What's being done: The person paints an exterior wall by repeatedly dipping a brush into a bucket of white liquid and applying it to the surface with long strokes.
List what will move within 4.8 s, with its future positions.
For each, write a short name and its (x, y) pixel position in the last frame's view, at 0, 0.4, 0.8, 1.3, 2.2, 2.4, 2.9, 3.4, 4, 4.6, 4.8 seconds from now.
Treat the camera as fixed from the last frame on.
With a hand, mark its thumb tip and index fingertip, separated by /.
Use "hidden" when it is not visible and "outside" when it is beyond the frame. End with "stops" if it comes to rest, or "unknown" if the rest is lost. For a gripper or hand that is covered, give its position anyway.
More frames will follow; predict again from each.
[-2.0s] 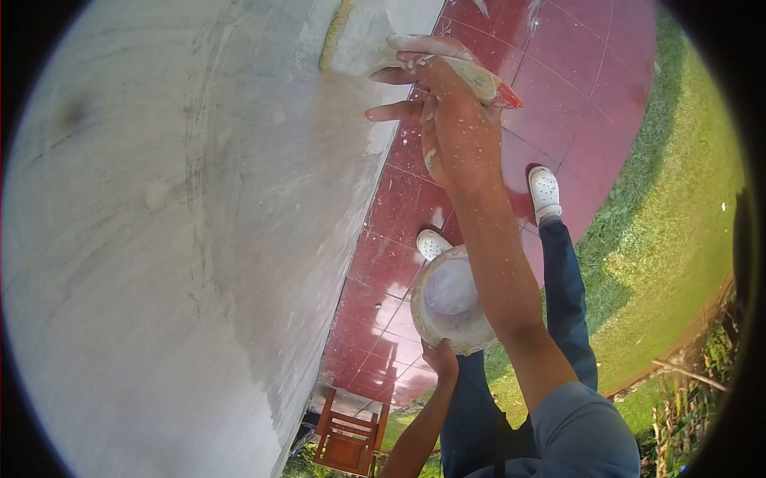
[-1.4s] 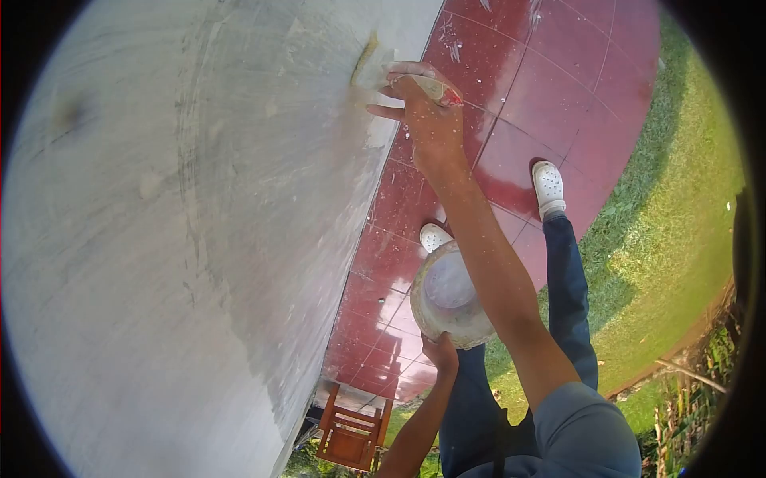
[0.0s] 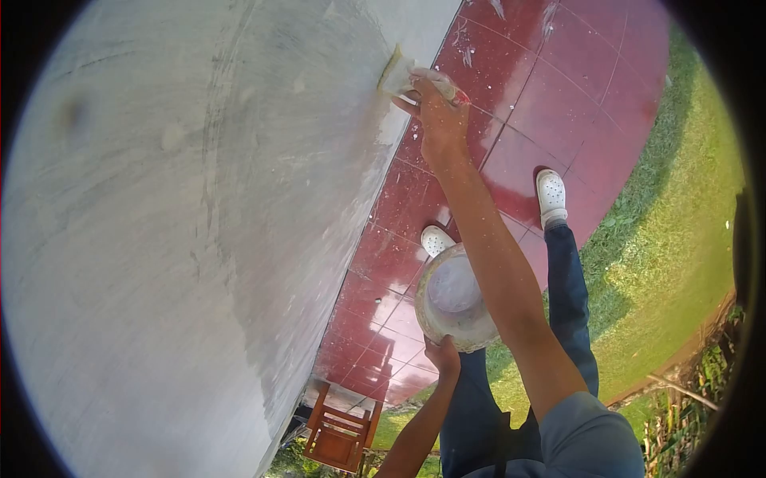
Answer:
wide paint brush with red-tipped handle: (413, 79) (414, 12) (430, 16) (444, 86) (448, 24) outside (444, 15) (559, 212) (557, 174) (584, 177) (577, 129)
paint-stained plastic bucket: (462, 296) (465, 295) (466, 293) (469, 291) (472, 291) (475, 292) (477, 296) (497, 238) (561, 187) (548, 189) (525, 183)
left hand: (449, 335)/(432, 324) (449, 336)/(433, 325) (449, 332)/(433, 322) (450, 332)/(435, 321) (457, 332)/(441, 322) (460, 331)/(444, 322) (463, 335)/(445, 326) (487, 280)/(461, 263) (549, 239)/(522, 215) (540, 243)/(510, 223) (517, 243)/(485, 219)
right hand: (414, 82)/(416, 71) (452, 27)/(428, 16) (428, 15)/(422, 7) (445, 83)/(440, 81) (446, 19)/(438, 13) outside (442, 14)/(436, 6) (569, 216)/(560, 208) (561, 190)/(558, 178) (594, 179)/(586, 173) (595, 134)/(581, 124)

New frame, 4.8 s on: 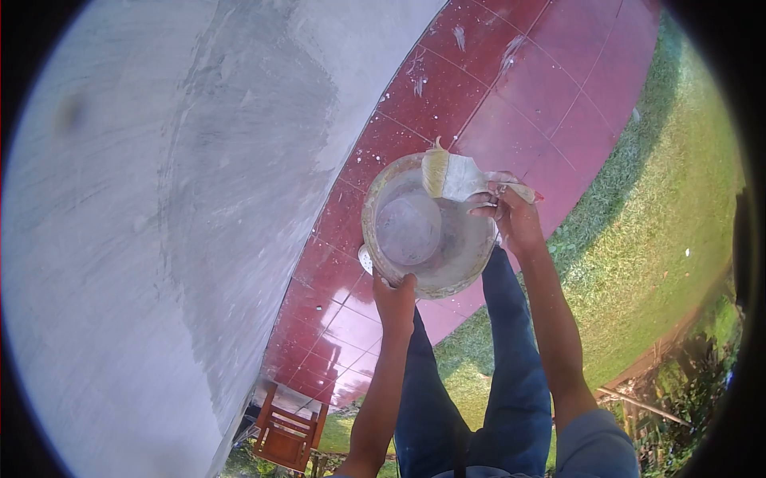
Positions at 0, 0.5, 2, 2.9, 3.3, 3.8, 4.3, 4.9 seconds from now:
wide paint brush with red-tipped handle: (476, 182) hidden hidden (383, 61) outside (390, 50) (390, 51) (476, 141)
paint-stained plastic bucket: (426, 225) (404, 232) (369, 258) (374, 260) (377, 263) (388, 264) (384, 267) (363, 327)
left hand: (411, 277)/(387, 254) (398, 284)/(375, 268) (361, 305)/(347, 290) (364, 308)/(349, 294) (366, 311)/(349, 296) (375, 311)/(357, 295) (372, 314)/(355, 297) (355, 377)/(339, 358)
right hand: (493, 188)/(483, 177) outside outside (390, 62)/(388, 58) outside (390, 53)/(393, 48) (395, 55)/(394, 53) (501, 162)/(492, 136)

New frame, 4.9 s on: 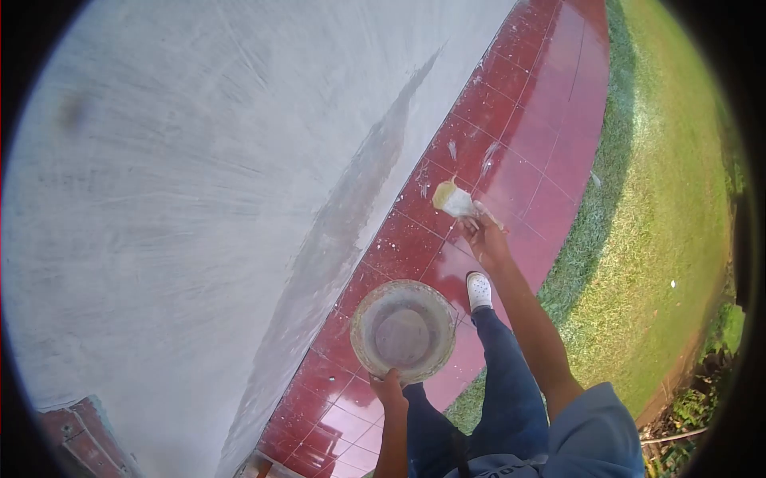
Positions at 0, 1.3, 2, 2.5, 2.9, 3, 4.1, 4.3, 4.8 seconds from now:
wide paint brush with red-tipped handle: (466, 206) (633, 330) (599, 434) (592, 427) (598, 414) (598, 418) (603, 413) (597, 414) (604, 409)
paint-stained plastic bucket: (402, 332) (492, 434) outside outside (550, 472) (552, 474) outside (527, 475) outside
left hand: (397, 371)/(382, 362) (476, 471)/(460, 461) outside outside outside outside outside outside outside
right hand: (477, 213)/(473, 203) (646, 331)/(638, 319) (609, 432)/(601, 426) (603, 425)/(594, 419) (608, 414)/(600, 407) (606, 418)/(600, 411) (616, 413)/(607, 404) (611, 413)/(602, 404) (617, 408)/(608, 398)

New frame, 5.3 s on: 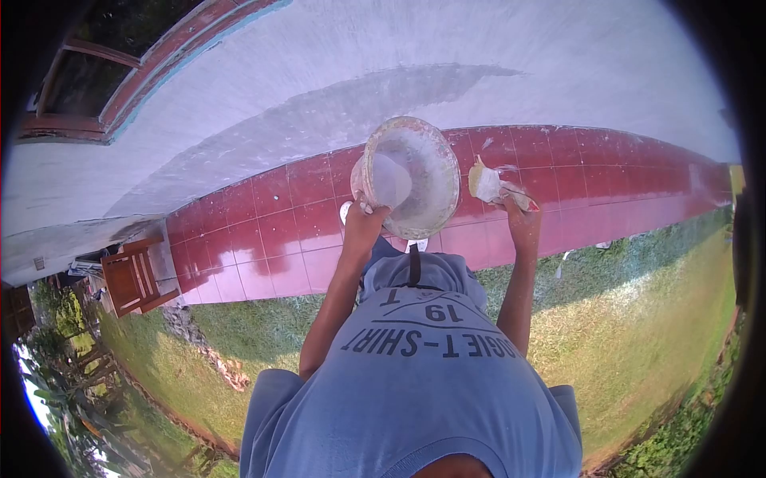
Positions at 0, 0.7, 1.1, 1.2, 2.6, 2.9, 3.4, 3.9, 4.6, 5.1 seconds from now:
wide paint brush with red-tipped handle: (499, 188) (506, 188) (482, 166) (483, 164) (459, 210) (466, 204) (458, 177) (541, 139) (516, 92) (579, 108)
paint-stained plastic bucket: (407, 177) (398, 171) (409, 176) (417, 176) (454, 223) (450, 209) (436, 165) (450, 130) (420, 137) (413, 146)
left hand: (387, 208)/(377, 193) (379, 202)/(374, 193) (389, 198)/(387, 193) (393, 199)/(391, 195) (421, 250)/(421, 231) (414, 234)/(414, 220) (392, 176)/(397, 165) (411, 134)/(411, 131) (412, 141)/(404, 140) (405, 147)/(397, 145)
right hand: (506, 195)/(505, 185) (514, 193)/(512, 184) (498, 171)/(491, 162) (500, 168)/(494, 159) (459, 209)/(462, 207) (477, 206)/(473, 200) (467, 183)/(462, 179) (551, 156)/(546, 147) (514, 100)/(519, 95) (579, 105)/(581, 103)

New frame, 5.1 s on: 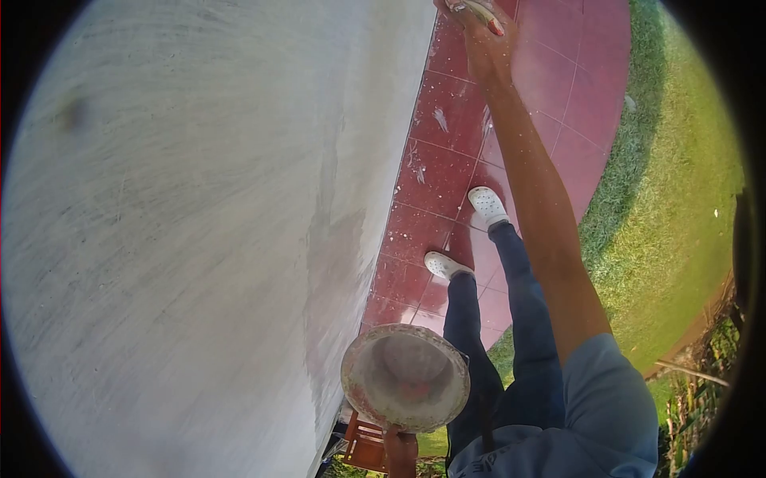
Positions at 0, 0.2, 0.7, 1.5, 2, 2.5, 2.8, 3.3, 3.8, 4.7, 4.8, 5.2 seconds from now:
wide paint brush with red-tipped handle: (469, 10) (367, 163) (429, 15) (435, 162) (495, 189) (427, 231) (357, 228) outside (372, 87) outside (384, 38) (371, 277)
right hand: (456, 3)/outside (374, 197)/(374, 183) (455, 22)/(449, 13) (464, 161)/(447, 155) (512, 200)/(505, 195) (450, 244)/(443, 230) (390, 232)/(367, 219) (410, 15)/outside (397, 88)/(379, 81) outside outside (387, 252)/(364, 240)

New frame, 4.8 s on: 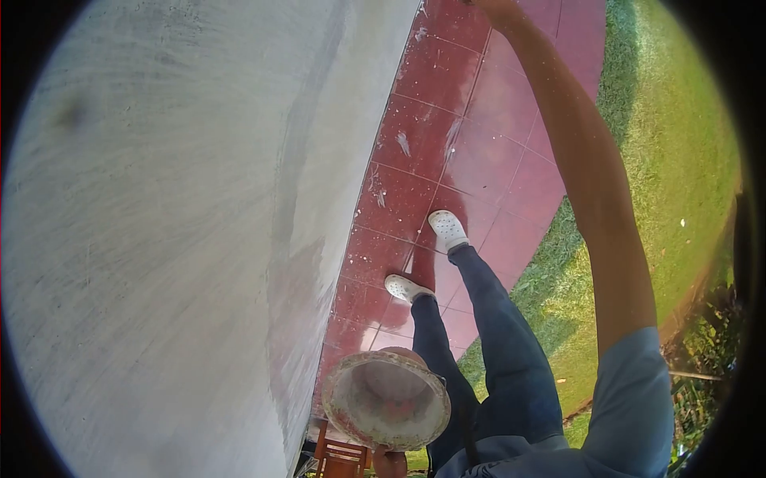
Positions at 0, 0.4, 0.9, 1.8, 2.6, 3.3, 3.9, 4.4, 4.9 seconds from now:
wide paint brush with red-tipped handle: (384, 54) (355, 294) hidden hidden (426, 22) (377, 81) (317, 249) (326, 147) (364, 81)
paint-stained plastic bucket: (387, 399) (384, 398) (385, 391) hidden (404, 402) (409, 406) (399, 405) stops
left hand: (388, 444)/(387, 433) (384, 444)/(382, 431) (380, 438)/(374, 419) unknown
right hand: outside (371, 269)/(347, 257) outside unknown

